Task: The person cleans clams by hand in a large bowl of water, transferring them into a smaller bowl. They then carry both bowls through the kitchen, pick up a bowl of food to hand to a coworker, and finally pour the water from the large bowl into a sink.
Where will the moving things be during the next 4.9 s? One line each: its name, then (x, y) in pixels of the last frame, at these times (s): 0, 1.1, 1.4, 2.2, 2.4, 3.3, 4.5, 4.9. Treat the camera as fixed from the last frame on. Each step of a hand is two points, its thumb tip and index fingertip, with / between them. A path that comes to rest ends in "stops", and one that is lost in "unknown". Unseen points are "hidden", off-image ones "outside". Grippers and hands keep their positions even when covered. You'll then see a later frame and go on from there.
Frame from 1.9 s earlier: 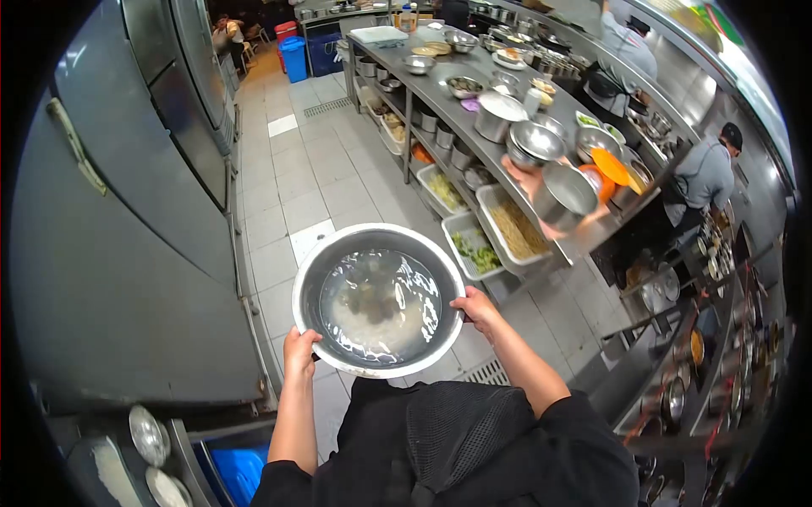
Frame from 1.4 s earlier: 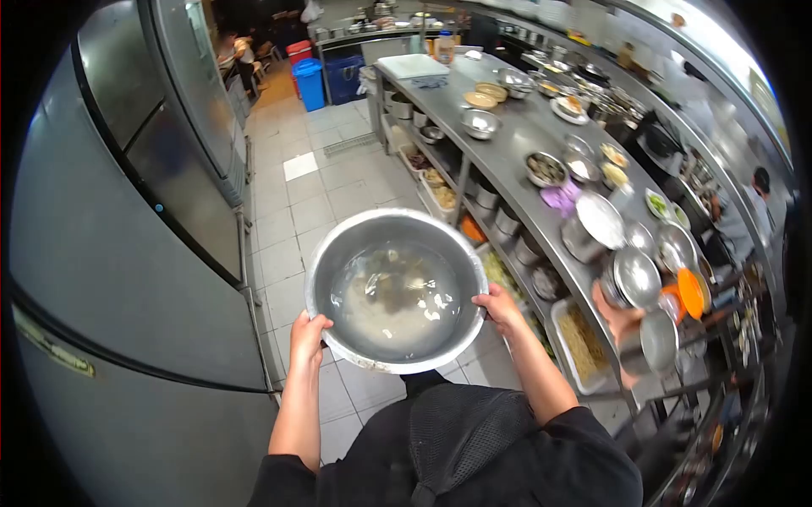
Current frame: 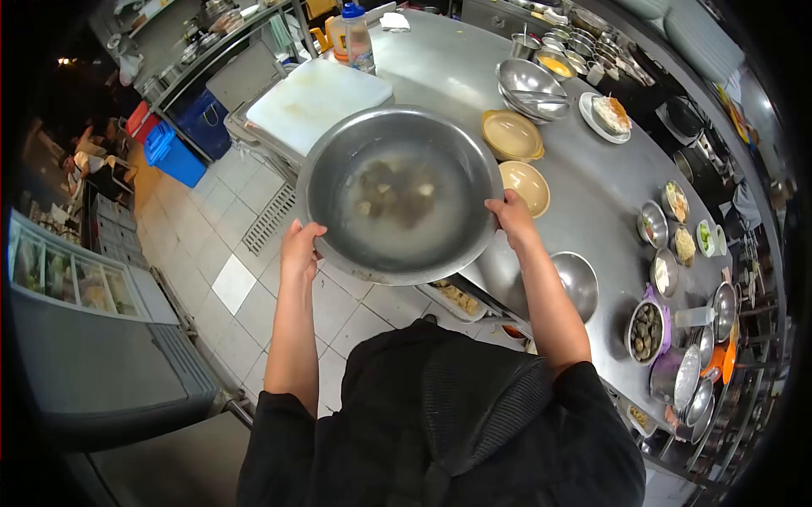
large steel bowl: (401, 195) (410, 164) stops
handful of dark clams: hidden hidden hidden (386, 151) (384, 153) (351, 153) (443, 154) (488, 170)
left hand: (321, 228)/(316, 217) (272, 167)/(278, 174) (274, 173)/(278, 181) (269, 153)/(275, 157) (287, 146)/(292, 150) (332, 154)/(340, 136) (359, 183)/(364, 176) (389, 195)/(395, 184)
right hand: (487, 201)/(490, 201) (429, 146)/(431, 137) (385, 173)/(384, 158) (378, 151)/(386, 152) (374, 154)/(386, 149) (351, 158)/(351, 156) (443, 158)/(446, 139) (474, 159)/(478, 155)

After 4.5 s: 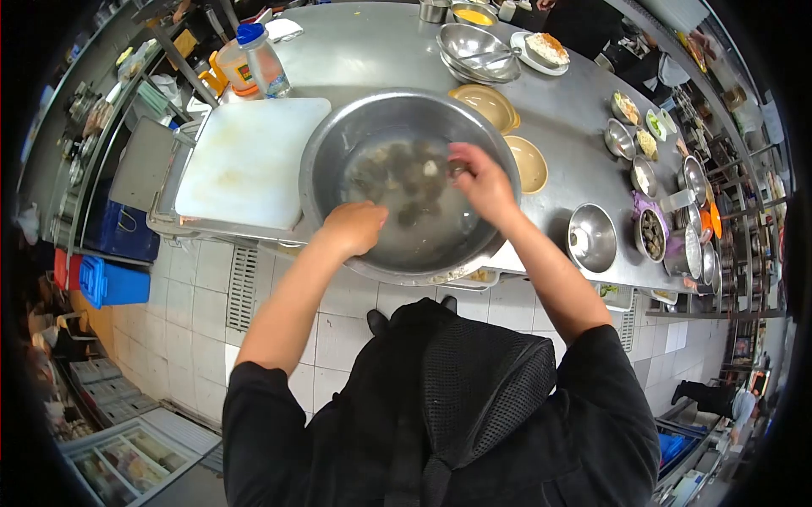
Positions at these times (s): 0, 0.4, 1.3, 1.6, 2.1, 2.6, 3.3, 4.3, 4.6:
handful of dark clams: (457, 167) (513, 170) (477, 192) (476, 173) (516, 167) (446, 191) (439, 194) (455, 214) (563, 231)
left hand: (373, 234)/(373, 223) (403, 228)/(398, 211) (418, 189)/(421, 200) (432, 188)/(428, 195) (428, 218)/(433, 205) (432, 178)/(446, 194) (424, 207)/(432, 191) (377, 235)/(381, 223) (383, 208)/(386, 189)
right hand: (460, 172)/(452, 150) (498, 164)/(494, 157) (467, 192)/(463, 174) (469, 176)/(470, 168) (506, 158)/(506, 157) (456, 204)/(452, 174) (446, 204)/(452, 183) (450, 188)/(440, 190) (567, 229)/(561, 218)

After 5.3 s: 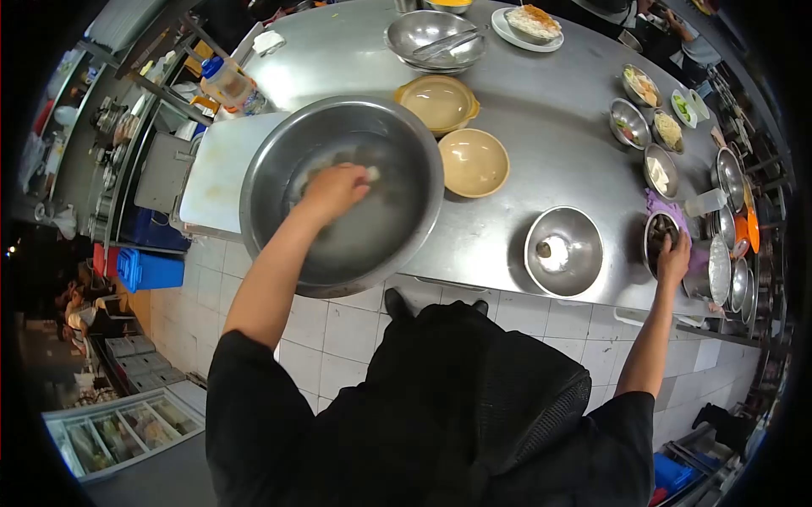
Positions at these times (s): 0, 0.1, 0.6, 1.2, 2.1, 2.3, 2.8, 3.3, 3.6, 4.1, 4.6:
handful of dark clams: hidden hidden (357, 188) (297, 192) (328, 187) (320, 189) (257, 196) (256, 185) (307, 192) (277, 189) (280, 191)
left hand: (364, 191)/(365, 178) (378, 197)/(383, 184) (360, 201)/(365, 187) (303, 202)/(304, 196) (316, 205)/(322, 177) (318, 202)/(321, 178) (258, 175)/(260, 166) (266, 180)/(269, 177) (294, 209)/(298, 179) (288, 193)/(289, 186) (291, 195)/(287, 186)
right hand: (670, 235)/(681, 226) (671, 227)/(682, 220) (465, 178)/(463, 161) (397, 181)/(389, 164) (336, 175)/(336, 186) (329, 180)/(327, 187) (359, 194)/(353, 170) (349, 203)/(353, 191) (307, 187)/(307, 188) (311, 209)/(294, 186) (330, 209)/(324, 194)

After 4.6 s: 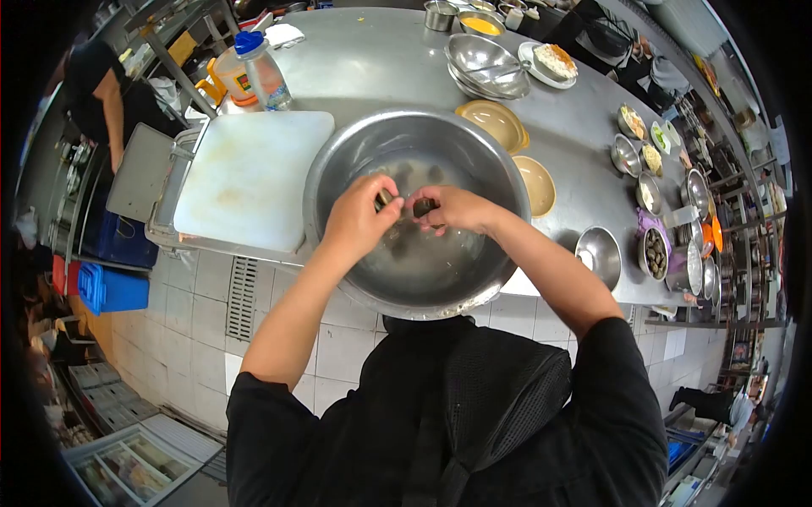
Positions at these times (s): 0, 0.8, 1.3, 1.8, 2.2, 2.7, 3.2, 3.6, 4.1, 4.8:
handful of dark clams: (383, 199) (399, 226) (338, 214) (335, 215) (335, 216) (399, 192) (406, 197) (396, 227) (339, 214) (361, 218)
left hand: (400, 205)/(392, 194) (403, 234)/(408, 221) (339, 182)/(353, 188) (330, 176)/(343, 186) (341, 183)/(344, 188) (410, 200)/(404, 183) (420, 211)/(406, 193) (404, 244)/(389, 235) (333, 181)/(346, 179) (363, 187)/(371, 183)
right hand: (424, 223)/(409, 207) (424, 199)/(418, 207) (415, 252)/(413, 246) (416, 183)/(395, 171) (413, 193)/(396, 172) (427, 170)/(416, 173) (419, 186)/(412, 188) (404, 221)/(396, 227) (446, 190)/(429, 182) (441, 202)/(440, 182)

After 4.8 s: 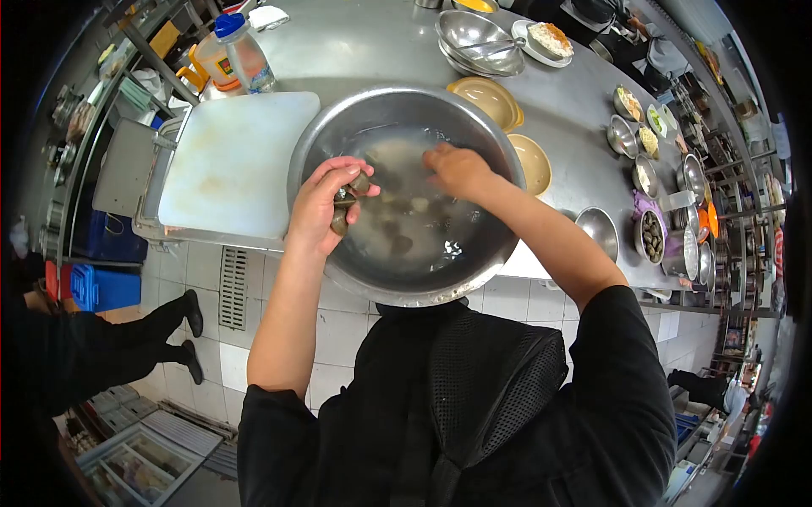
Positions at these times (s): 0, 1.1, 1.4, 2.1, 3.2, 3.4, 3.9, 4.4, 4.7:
handful of dark clams: (348, 202) (351, 210) (361, 203) (384, 198) (376, 204) (393, 197) (590, 189) (675, 229) (659, 234)
left hand: (349, 168)/(358, 164) (358, 173)/(362, 172) (371, 182)/(372, 179) (405, 208)/(400, 193) (383, 180)/(390, 175) (404, 176)/(409, 173) (600, 178)/(594, 177) (679, 233)/(678, 226) (657, 235)/(665, 226)
right hand: (433, 182)/(432, 161) (438, 226)/(428, 215) (432, 213)/(421, 200) (431, 187)/(421, 176) (451, 178)/(430, 177) (453, 169)/(436, 168) (612, 188)/(601, 172) (683, 248)/(684, 243) (664, 238)/(667, 231)

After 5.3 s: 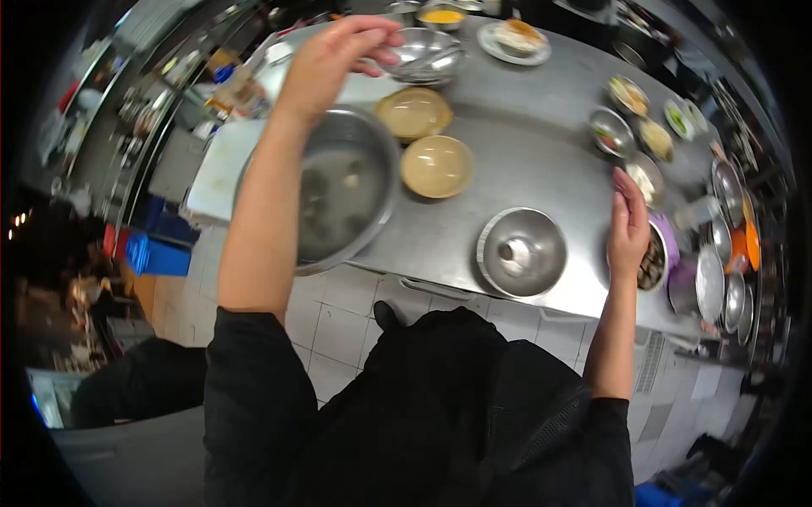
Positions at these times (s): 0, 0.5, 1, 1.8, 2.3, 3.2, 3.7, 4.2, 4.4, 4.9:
handful of dark clams: hidden hidden (312, 184) (278, 179) (288, 184) (250, 194) (285, 221) (291, 221) (286, 218) (293, 236)
left hand: (377, 33)/(395, 28) (232, 167)/(241, 162) (246, 173)/(253, 166) (276, 189)/(280, 171) (282, 197)/(285, 187) (247, 183)/(252, 180) (278, 228)/(286, 207) (284, 232)/(290, 216) (282, 229)/(288, 214) (292, 244)/(296, 231)
right hand: (619, 195)/(619, 173) (323, 186)/(305, 181) (319, 190)/(311, 178) (288, 169)/(287, 169) (292, 189)/(287, 176) (340, 238)/(330, 232) (301, 219)/(296, 213) (307, 205)/(304, 206) (304, 203)/(298, 202) (300, 213)/(291, 201)

